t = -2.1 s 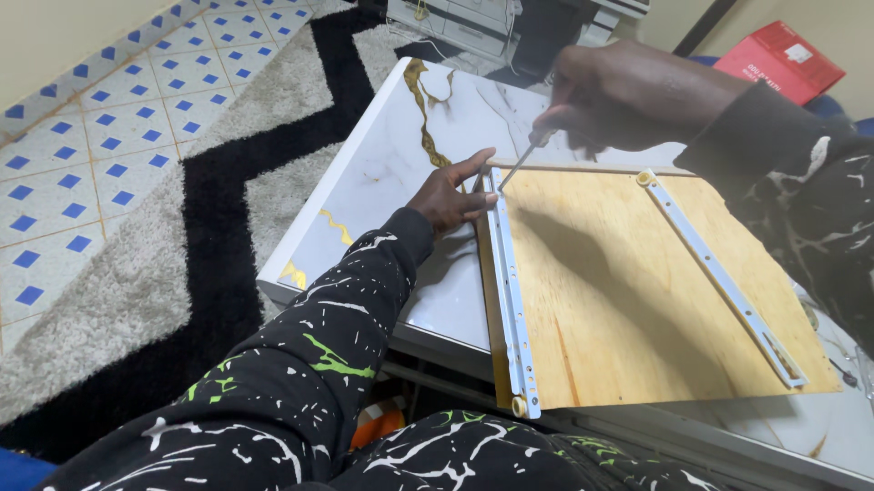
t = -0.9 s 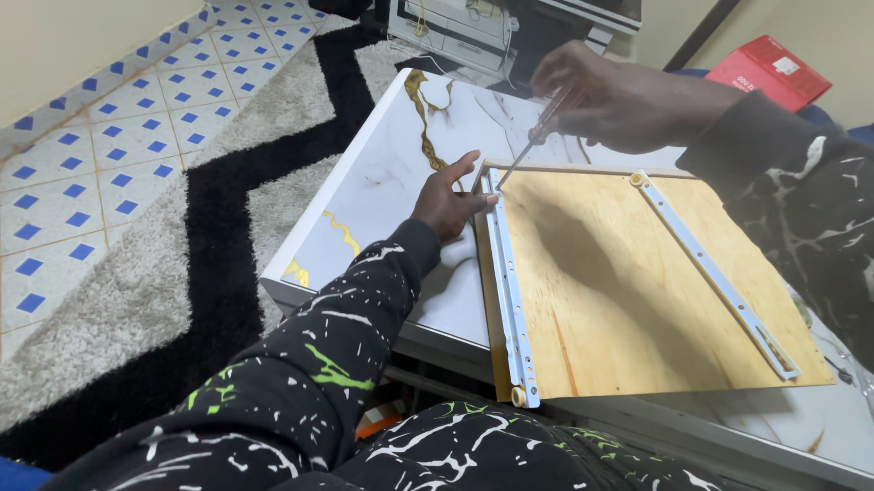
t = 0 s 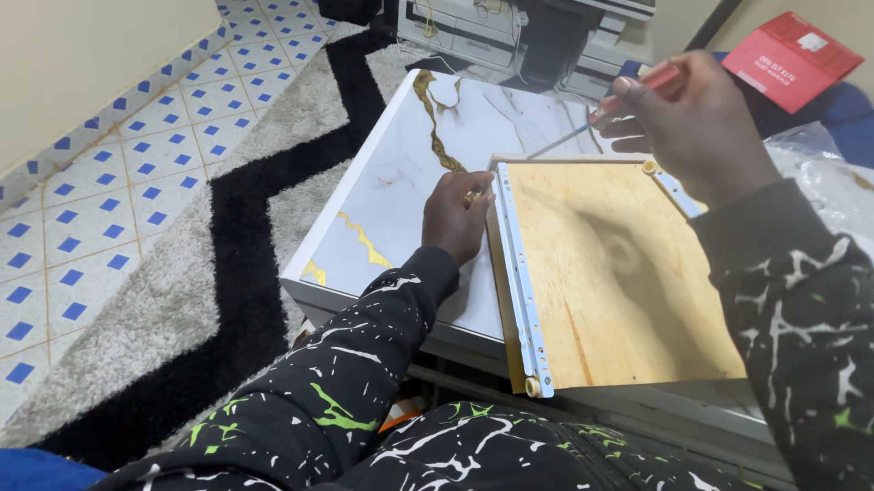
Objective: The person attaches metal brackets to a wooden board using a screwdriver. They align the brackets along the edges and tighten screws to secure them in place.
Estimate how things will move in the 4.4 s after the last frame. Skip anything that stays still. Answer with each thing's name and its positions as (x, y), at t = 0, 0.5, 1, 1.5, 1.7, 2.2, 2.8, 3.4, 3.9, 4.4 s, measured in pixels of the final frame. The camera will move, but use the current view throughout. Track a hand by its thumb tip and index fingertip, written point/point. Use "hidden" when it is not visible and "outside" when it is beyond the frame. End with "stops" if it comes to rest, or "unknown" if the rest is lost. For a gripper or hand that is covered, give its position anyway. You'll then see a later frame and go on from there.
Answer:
red-handled screwdriver: (604, 116) (570, 146) (550, 147) (530, 141) (533, 143) (542, 139) (540, 140) (600, 154) stops
white metal drawer rail: (520, 278) (520, 278) (520, 278) (520, 278) (520, 278) (520, 278) (520, 278) (511, 294) stops
left hand: (488, 199)/(488, 179) (497, 208)/(495, 194) (496, 206)/(493, 190) (496, 199)/(493, 184) (499, 203)/(498, 187) (498, 203)/(499, 195) (495, 200)/(493, 196) (500, 182)/(497, 184) (500, 172)/(498, 177) (486, 176)/(484, 178)
right hand: (621, 81)/(639, 85) (579, 121)/(600, 114) (551, 131)/(573, 115) (528, 123)/(519, 94) (541, 104)/(539, 77) (563, 102)/(564, 76) (546, 103)/(559, 89) (614, 97)/(641, 65) (606, 108)/(630, 76) (603, 108)/(629, 74)

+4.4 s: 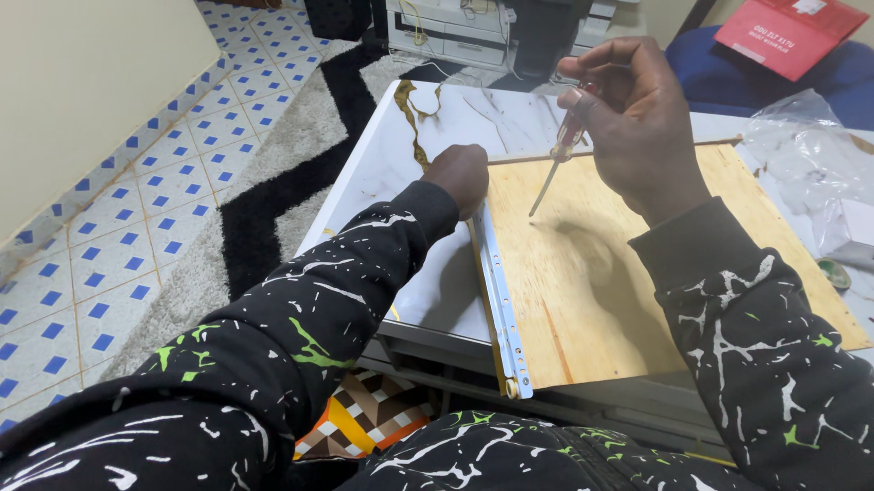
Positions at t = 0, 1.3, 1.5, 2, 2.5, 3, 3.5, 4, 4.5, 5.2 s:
red-handled screwdriver: (564, 145) (519, 142) (520, 142) (519, 143) (520, 144) (514, 135) (515, 140) (512, 143) stops
left hand: (473, 176)/(472, 178) (485, 204)/(483, 204) (485, 205)/(484, 205) (485, 205)/(484, 205) (485, 205)/(484, 204) (486, 203)/(484, 203) (484, 202)/(484, 198) (484, 202)/(486, 197) (479, 200)/(482, 197) (485, 190)/(487, 197)
right hand: (567, 99)/(589, 64) (529, 106)/(544, 79) (529, 106)/(545, 80) (530, 108)/(546, 81) (528, 112)/(542, 84) (527, 107)/(522, 77) (520, 101)/(531, 87) (516, 104)/(526, 85) (520, 103)/(526, 80) (508, 107)/(513, 88)

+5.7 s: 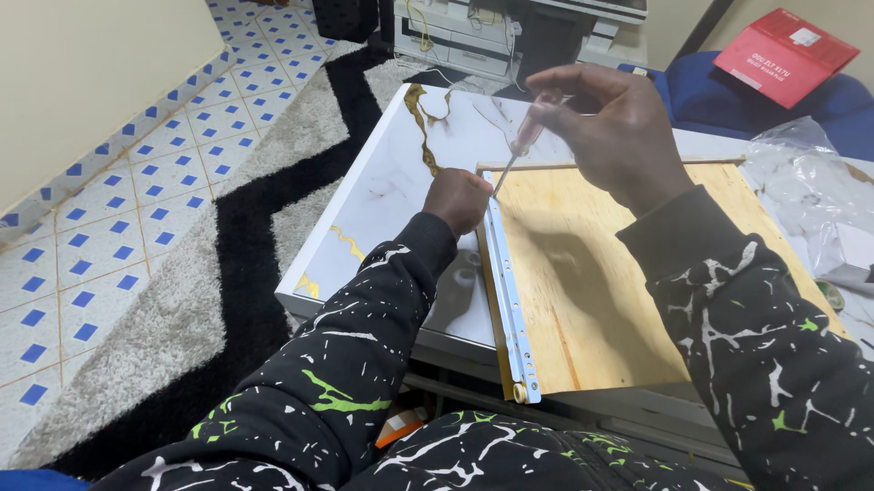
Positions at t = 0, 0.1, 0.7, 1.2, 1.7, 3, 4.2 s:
red-handled screwdriver: (524, 139) (525, 138) (529, 141) (526, 145) (534, 146) (551, 135) (602, 169)
left hand: (484, 191)/(490, 195) (487, 191)/(491, 197) (474, 195)/(470, 201) (494, 186)/(489, 199) (492, 186)/(490, 196) (492, 195)/(486, 204) (488, 185)/(480, 187)
right hand: (534, 116)/(535, 91) (534, 113)/(532, 87) (538, 108)/(546, 84) (535, 113)/(541, 95) (540, 111)/(553, 98) (583, 101)/(596, 69) (639, 113)/(659, 93)

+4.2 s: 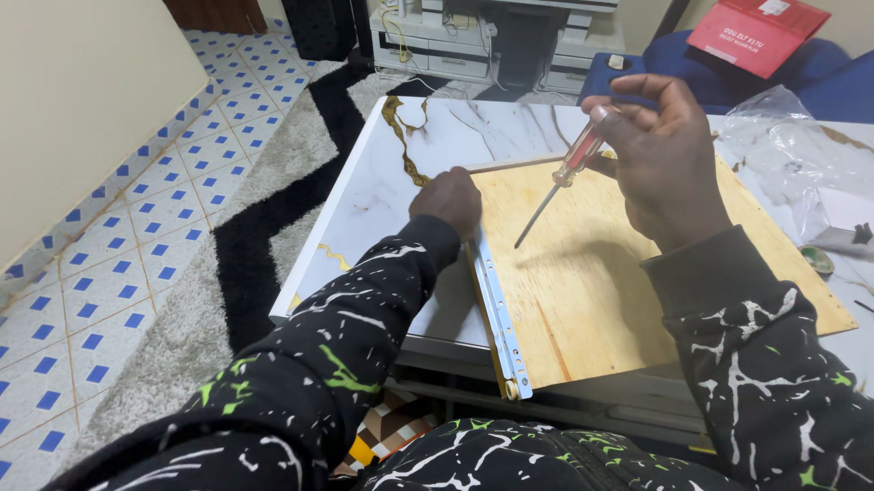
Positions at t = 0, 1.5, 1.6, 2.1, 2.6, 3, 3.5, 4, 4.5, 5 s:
red-handled screwdriver: (571, 166) (502, 134) (506, 132) (498, 130) (497, 137) (504, 133) (577, 128) (549, 327) (533, 354) (734, 281)
wooden drawer board: (628, 270) (628, 270) (628, 270) (628, 270) (628, 270) (628, 270) (628, 270) (621, 258) (615, 256) (608, 264)
white metal drawer rail: (494, 293) (499, 285) (499, 285) (498, 286) (499, 281) (497, 285) (499, 284) (478, 285) (475, 285) (517, 285)
white metal drawer rail: hidden (655, 192) (655, 192) (655, 192) (655, 192) (655, 192) (655, 192) (655, 192) (655, 192) (676, 243)
left hand: (467, 189)/(459, 192) (496, 215)/(488, 205) (495, 215)/(488, 216) (496, 217)/(487, 225) (497, 215)/(490, 218) (497, 211)/(489, 219) (474, 211)/(474, 211) (454, 279)/(467, 296) (436, 273)/(446, 294) (635, 294)/(619, 302)
right hand: (600, 109)/(618, 87) (510, 102)/(517, 84) (511, 101)/(514, 83) (500, 96)/(513, 84) (491, 123)/(492, 96) (487, 113)/(516, 97) (591, 78)/(619, 80) (521, 359)/(523, 337) (508, 396)/(509, 356) (690, 281)/(696, 262)

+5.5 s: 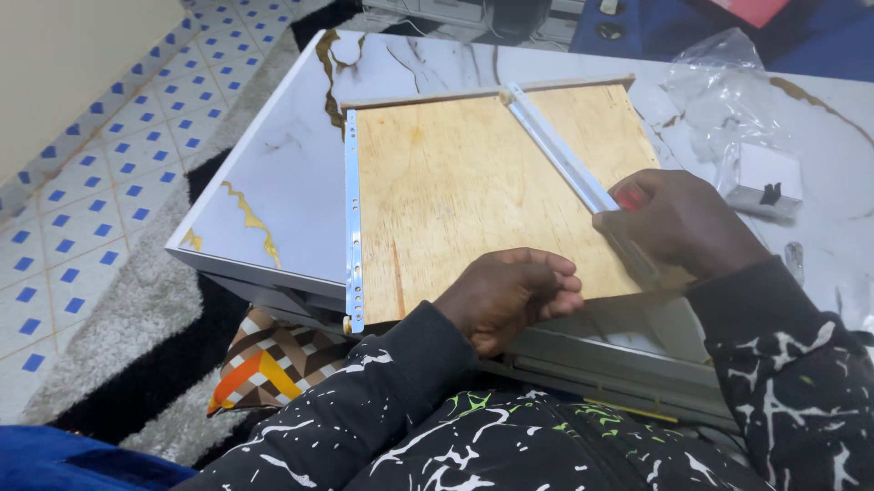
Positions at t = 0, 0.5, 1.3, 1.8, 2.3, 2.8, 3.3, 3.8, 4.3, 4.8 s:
red-handled screwdriver: (631, 200) (779, 173) (759, 250) (746, 266) (738, 279) (707, 284) (673, 291) (658, 274) (660, 274) (677, 287)
wooden drawer board: (508, 200) (508, 200) (508, 200) (508, 200) (504, 198) (500, 191) (493, 190) stops
white metal drawer rail: (583, 183) (625, 167) (685, 112) (677, 174) (673, 193) (657, 198) (639, 205) (630, 195) (639, 198) (642, 196)
left hand: (554, 277)/(564, 273) (475, 151)/(491, 176) (620, 214)/(622, 255) (686, 294)/(654, 327) (570, 285)/(573, 248) (552, 285)/(563, 244) (589, 306)/(573, 252) (639, 307)/(627, 253) (631, 306)/(625, 250) (639, 301)/(626, 251)
right hand: (601, 222)/(623, 207) (729, 201)/(725, 179) (686, 205)/(680, 215) (710, 229)/(698, 217) (708, 240)/(688, 224) (675, 247)/(648, 237) (645, 256)/(620, 245) (633, 240)/(618, 228) (635, 239)/(625, 219) (640, 258)/(628, 234)

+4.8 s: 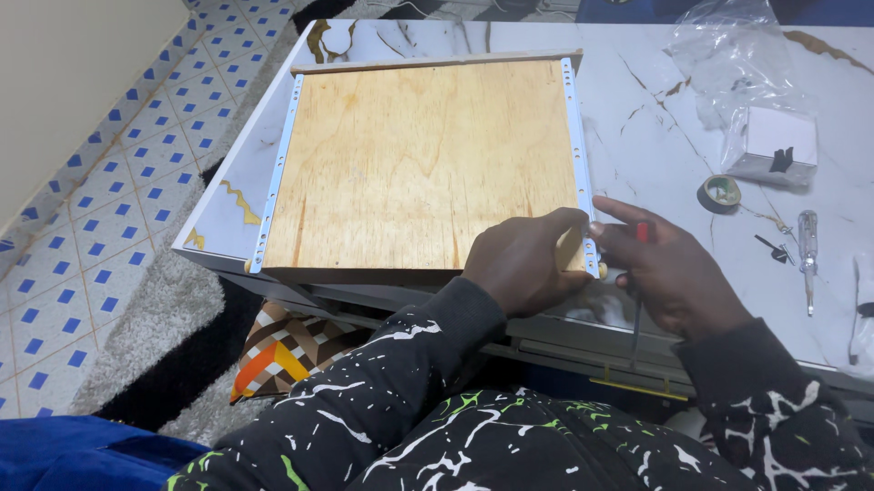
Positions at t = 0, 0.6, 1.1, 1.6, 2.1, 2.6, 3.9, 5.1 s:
red-handled screwdriver: (640, 259) (635, 269) (652, 277) (639, 275) (639, 275) (637, 276) (629, 272) (798, 230)
left hand: (592, 274)/(580, 223) (588, 272)/(573, 225) (593, 273)/(574, 231) (538, 243)/(539, 229) (546, 223)/(555, 214) (569, 226)/(569, 230) (581, 253)/(576, 247) (583, 252)/(582, 249)
right hand: (597, 231)/(594, 207) (592, 234)/(590, 218) (600, 259)/(595, 244) (581, 281)/(593, 236) (583, 277)/(591, 238) (585, 275)/(593, 238) (576, 270)/(588, 241) (861, 147)/(850, 132)

